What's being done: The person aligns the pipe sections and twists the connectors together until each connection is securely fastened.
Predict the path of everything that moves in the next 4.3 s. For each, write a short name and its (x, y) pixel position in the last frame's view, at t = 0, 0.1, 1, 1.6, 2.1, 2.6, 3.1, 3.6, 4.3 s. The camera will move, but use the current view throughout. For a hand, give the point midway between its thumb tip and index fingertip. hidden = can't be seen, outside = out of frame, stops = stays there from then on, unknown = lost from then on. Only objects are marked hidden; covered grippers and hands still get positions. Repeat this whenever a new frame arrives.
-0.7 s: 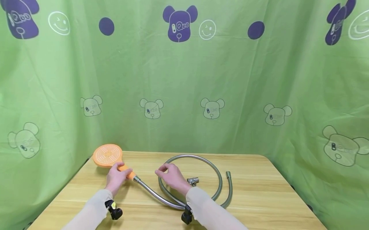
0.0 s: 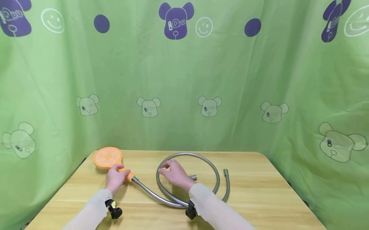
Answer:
left hand: (137, 168) (137, 169) (137, 168) (137, 168) (135, 166) (144, 162) (151, 161) (155, 163) (155, 164)
right hand: (169, 168) (170, 168) (175, 168) (177, 167) (179, 165) (188, 163) (197, 163) (206, 165) (222, 170)

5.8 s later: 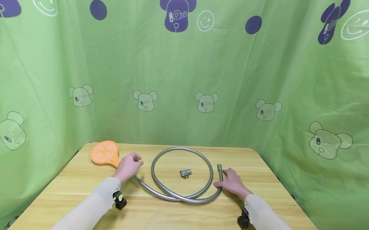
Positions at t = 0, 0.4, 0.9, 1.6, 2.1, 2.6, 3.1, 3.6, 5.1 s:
left hand: (151, 159) (154, 160) (157, 161) (158, 162) (166, 163) (177, 166) (187, 169) (193, 172) (195, 176)

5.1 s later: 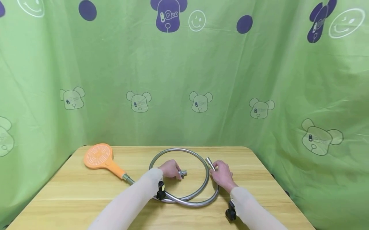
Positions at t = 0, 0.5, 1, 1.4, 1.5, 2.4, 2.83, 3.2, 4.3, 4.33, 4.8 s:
small chrome valve connector: (182, 174) (181, 172) (177, 165) (174, 162) (174, 161) (177, 160) (177, 160) (177, 161) stops
left hand: (190, 176) (189, 175) (186, 168) (183, 164) (183, 163) (187, 161) (187, 161) (187, 162) (184, 164) stops
right hand: (220, 168) (217, 167) (214, 166) (211, 164) (210, 164) (204, 164) (201, 164) (199, 164) (196, 165) stops

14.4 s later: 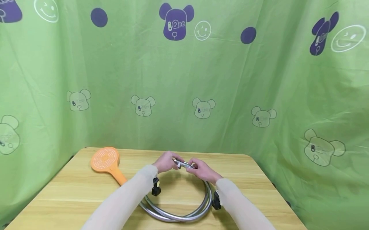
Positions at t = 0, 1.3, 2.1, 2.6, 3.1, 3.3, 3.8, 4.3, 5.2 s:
left hand: (190, 165) (189, 165) (189, 165) (189, 165) (190, 164) (190, 164) (191, 164) (191, 164) (195, 159)

